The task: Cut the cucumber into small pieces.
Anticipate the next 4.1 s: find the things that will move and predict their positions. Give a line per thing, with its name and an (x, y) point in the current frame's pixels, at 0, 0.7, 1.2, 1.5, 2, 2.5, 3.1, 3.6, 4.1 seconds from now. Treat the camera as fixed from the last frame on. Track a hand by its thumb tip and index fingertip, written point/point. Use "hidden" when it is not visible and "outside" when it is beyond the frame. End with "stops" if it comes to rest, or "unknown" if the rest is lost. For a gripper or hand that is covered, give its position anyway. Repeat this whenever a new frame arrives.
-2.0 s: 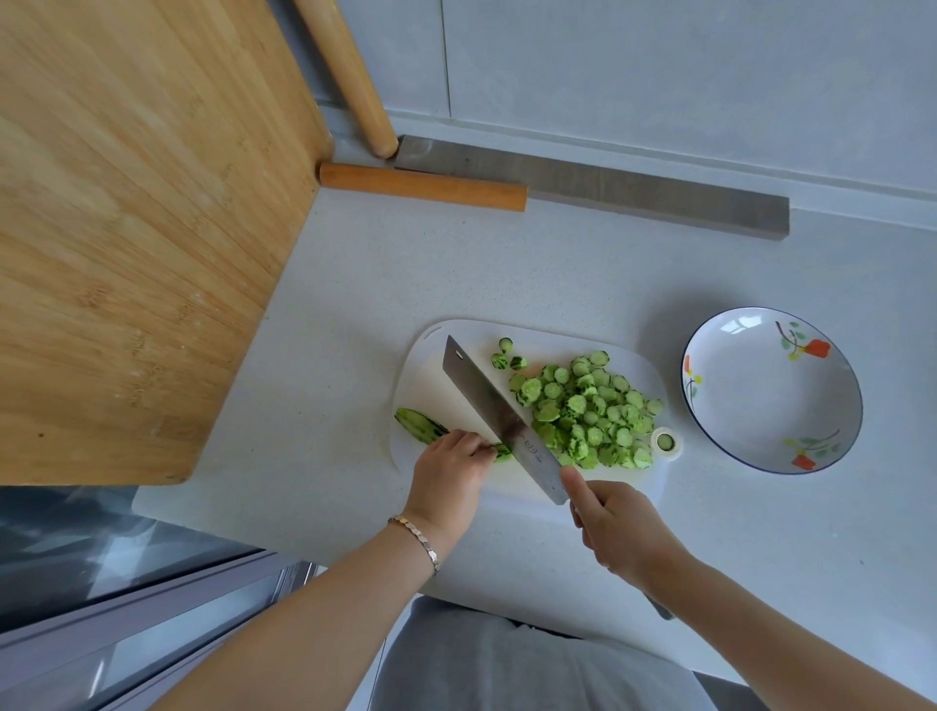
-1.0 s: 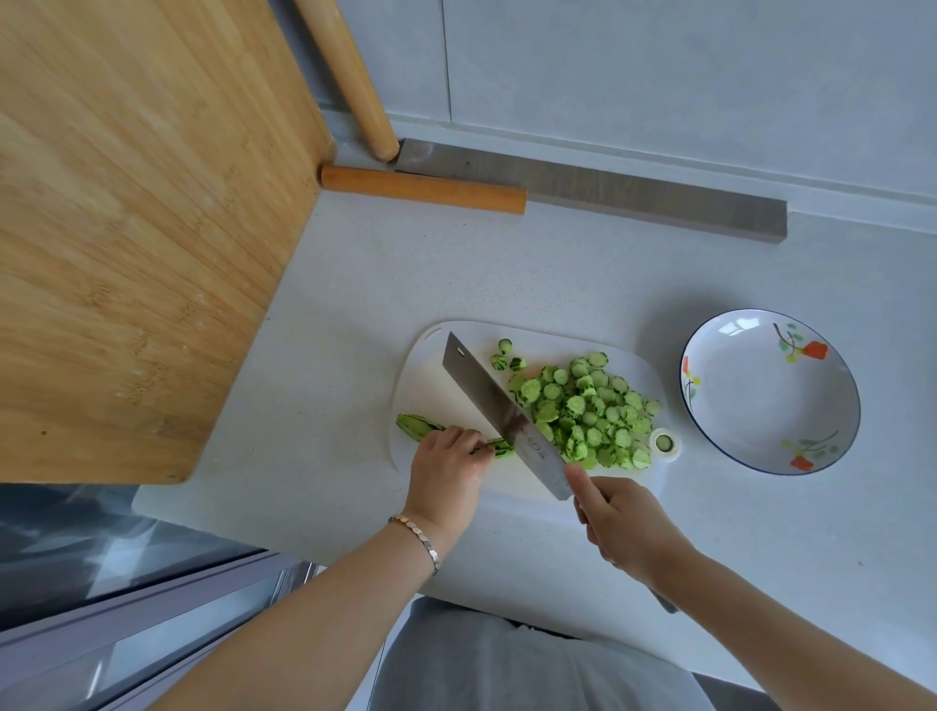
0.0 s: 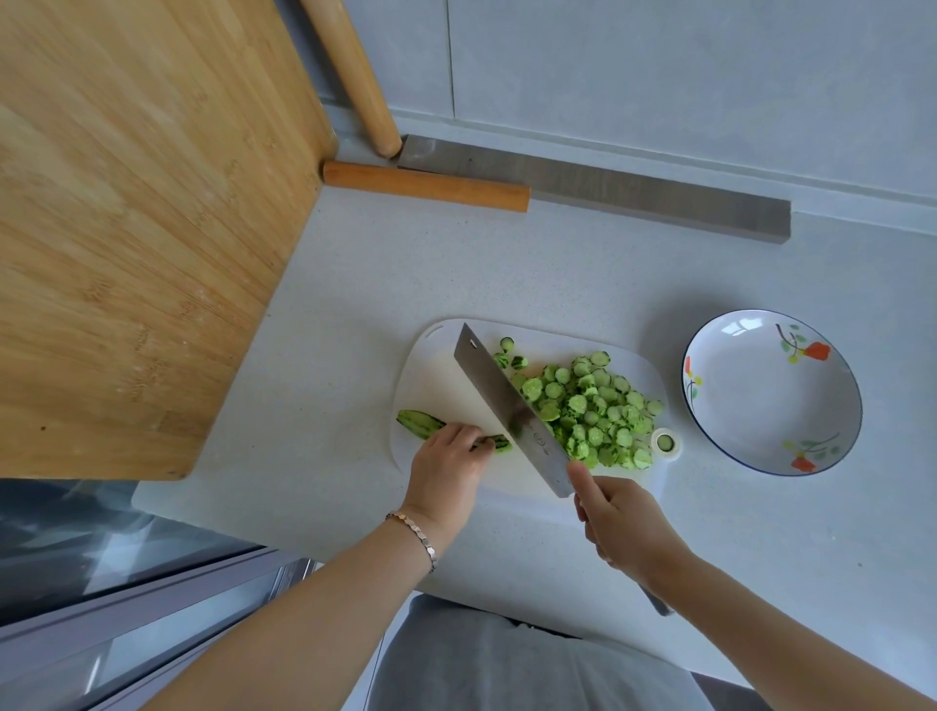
right hand: (564, 460)/(589, 515) (554, 461)/(581, 513) (545, 466)/(580, 515) (555, 460)/(579, 512) (566, 458)/(592, 515) (547, 465)/(594, 509) (564, 461)/(591, 517) (552, 464)/(575, 515) (550, 460)/(574, 513)

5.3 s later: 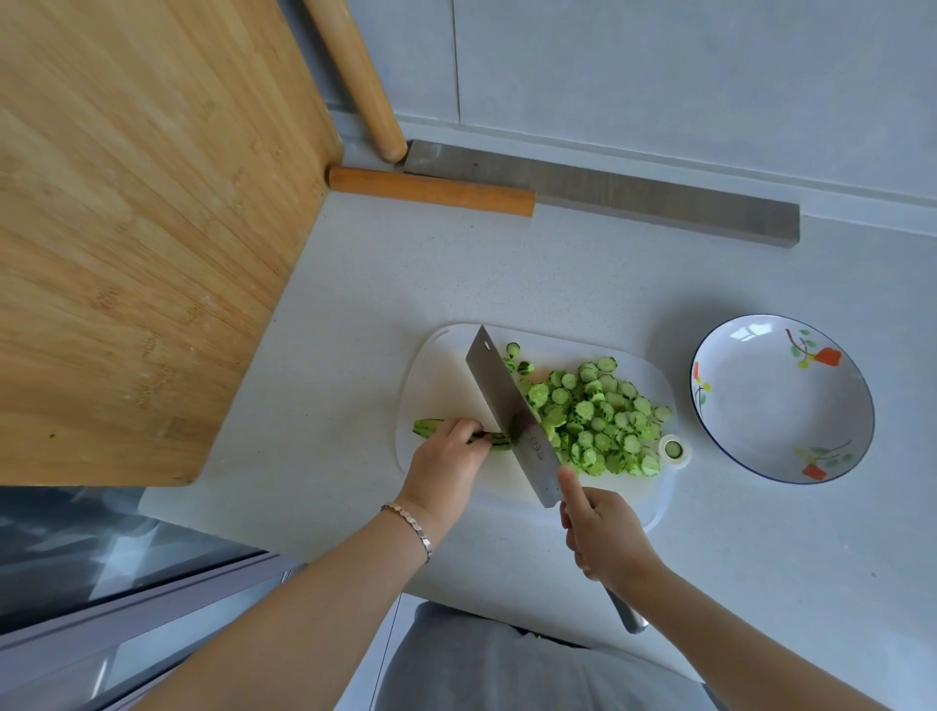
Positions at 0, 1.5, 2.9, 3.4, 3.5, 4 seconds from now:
steel cleaver: (520, 425) (579, 456) (596, 488) (594, 491) (606, 478) (604, 396)
left hand: (459, 480)/(479, 460) (621, 463)/(604, 388) (580, 408)/(571, 347) (581, 400)/(572, 351) (525, 367)/(524, 338) (407, 389)/(401, 376)
right hand: (554, 467)/(572, 521) (609, 488)/(647, 497) (664, 505)/(703, 516) (660, 510)/(702, 522) (672, 496)/(718, 520) (642, 448)/(704, 489)

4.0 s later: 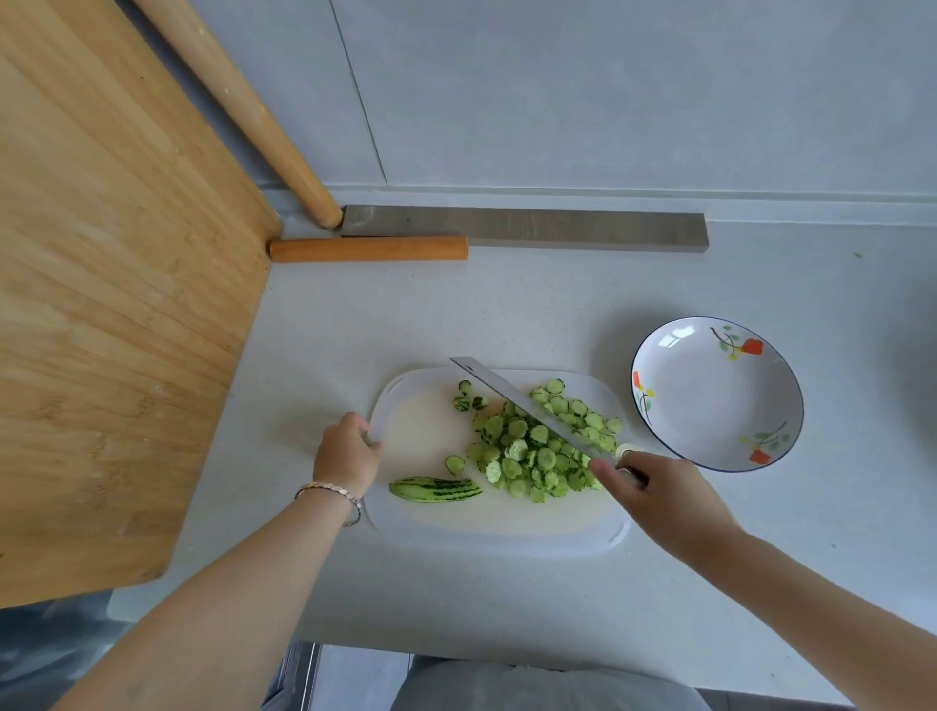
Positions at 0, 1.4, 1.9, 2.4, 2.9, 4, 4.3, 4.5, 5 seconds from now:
steel cleaver: (548, 419) (503, 457) (475, 462) (472, 462) (465, 461) (466, 459) (468, 457) (460, 463) (474, 454)
left hand: (370, 442)/(364, 429) (437, 523)/(446, 499) (426, 546)/(443, 513) (428, 541)/(444, 510) (428, 545)/(443, 515) (430, 534)/(444, 508) stops
right hand: (589, 464)/(650, 493) (547, 485)/(569, 546) (517, 489)/(553, 537) (515, 495)/(550, 540) (508, 491)/(541, 539) (505, 490)/(534, 542) (512, 487)/(540, 546) (502, 493)/(534, 541) (516, 484)/(542, 541)

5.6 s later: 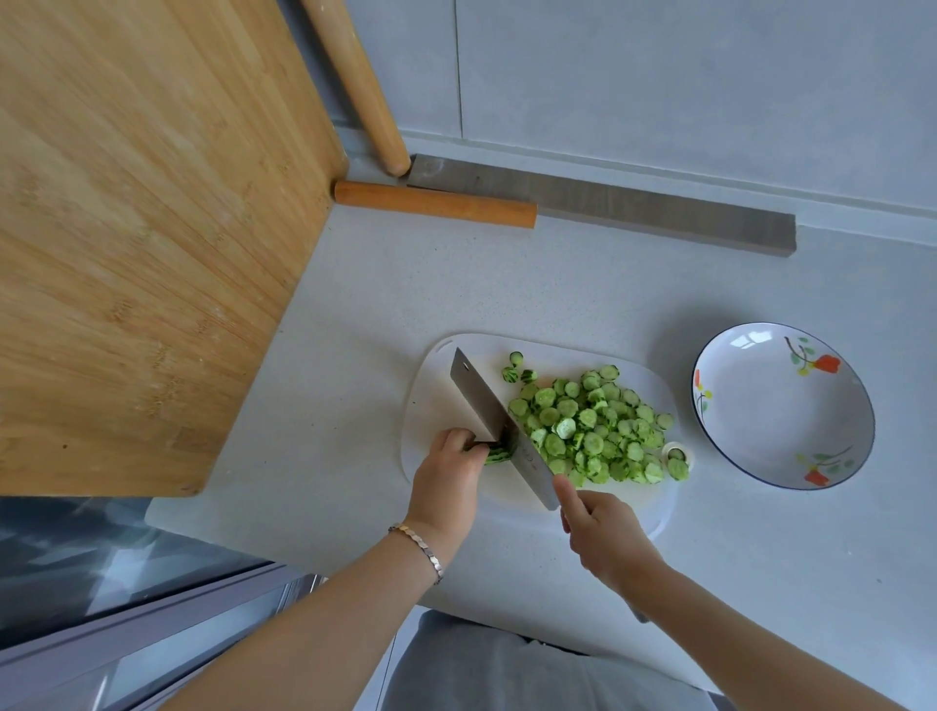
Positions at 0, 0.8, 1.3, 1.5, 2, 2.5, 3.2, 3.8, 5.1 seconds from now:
steel cleaver: (512, 435) (508, 430) (516, 427) (507, 431) (512, 421) (508, 426) (530, 425) (510, 433) (511, 428)
left hand: (460, 496)/(483, 467) (455, 489)/(476, 464) (466, 487)/(484, 465) (464, 488)/(483, 467) (470, 486)/(486, 463) (469, 483)/(485, 461) (473, 468)/(486, 454) stops
right hand: (550, 475)/(576, 526) (544, 468)/(563, 522) (558, 462)/(580, 523) (545, 464)/(567, 521) (554, 462)/(573, 522) (544, 461)/(566, 519) (572, 457)/(597, 522) (548, 468)/(578, 522) (553, 464)/(578, 524)

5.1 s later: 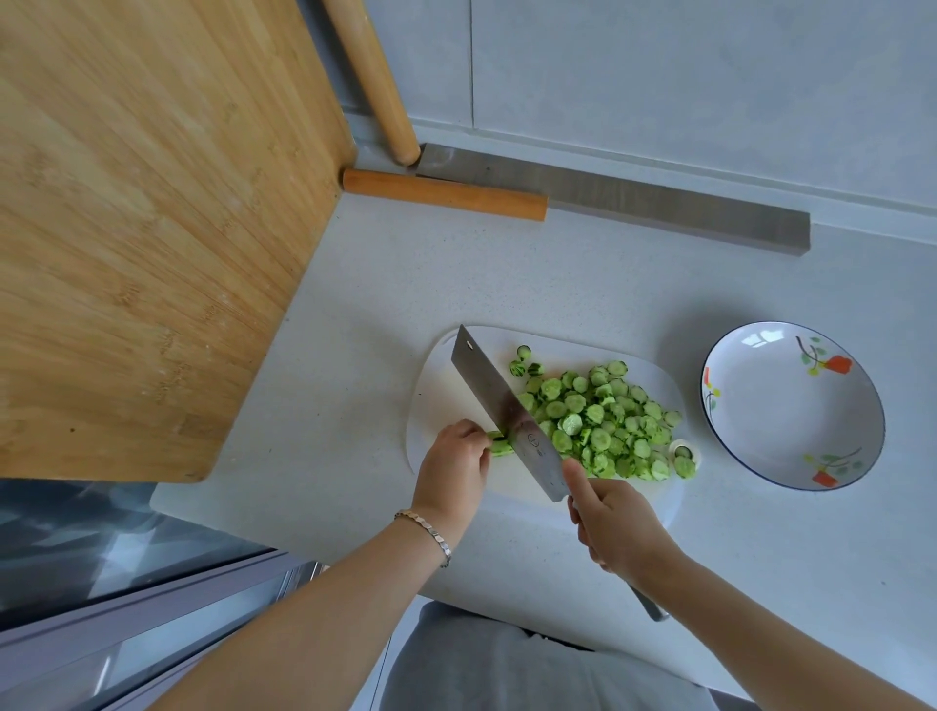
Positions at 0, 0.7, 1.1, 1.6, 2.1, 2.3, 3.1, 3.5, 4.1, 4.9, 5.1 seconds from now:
left hand: (481, 466)/(486, 460) (480, 462)/(493, 456) (482, 464)/(493, 462) (484, 459)/(492, 455) (481, 456)/(489, 457) (482, 457)/(493, 459) (485, 455)/(490, 456) (483, 456)/(490, 457) (480, 453)/(489, 455) stops
right hand: (559, 459)/(583, 520) (577, 451)/(600, 513) (555, 464)/(582, 517) (561, 459)/(582, 519) (554, 464)/(576, 519) (567, 464)/(590, 520) (569, 460)/(588, 520) (547, 464)/(575, 516) (558, 462)/(578, 521) (564, 459)/(583, 518) (552, 460)/(573, 519)

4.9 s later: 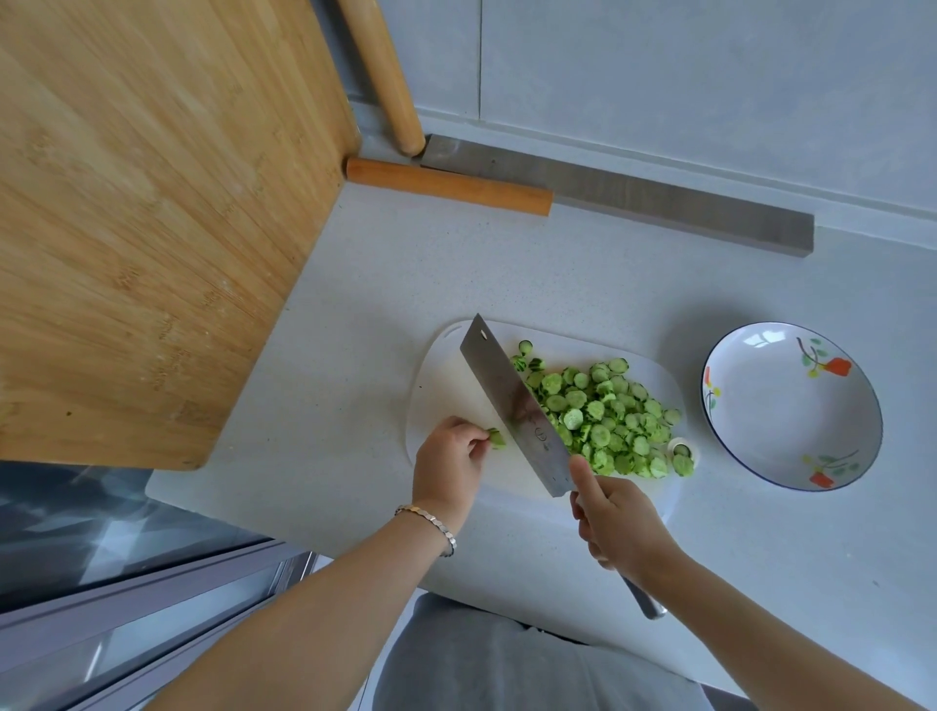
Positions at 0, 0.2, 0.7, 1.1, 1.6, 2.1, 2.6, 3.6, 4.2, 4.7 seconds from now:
steel cleaver: (523, 415) (510, 416) (516, 417) (515, 415) (515, 418) (512, 418) (521, 419) (609, 437) (593, 472) (603, 483)
left hand: (484, 440)/(485, 441) (481, 442)/(486, 441) (483, 439)/(487, 440) (491, 440)/(493, 441) (483, 436)/(490, 437) (488, 438)/(493, 439) (500, 438)/(497, 439) (598, 407)/(584, 340) (611, 453)/(613, 381) (666, 448)/(662, 373)
right hand: (565, 454)/(583, 513) (553, 455)/(572, 514) (552, 456)/(569, 513) (556, 452)/(574, 513) (552, 453)/(571, 514) (552, 457)/(573, 513) (556, 455)/(574, 516) (644, 467)/(687, 494) (702, 543)/(654, 488) (674, 491)/(707, 510)

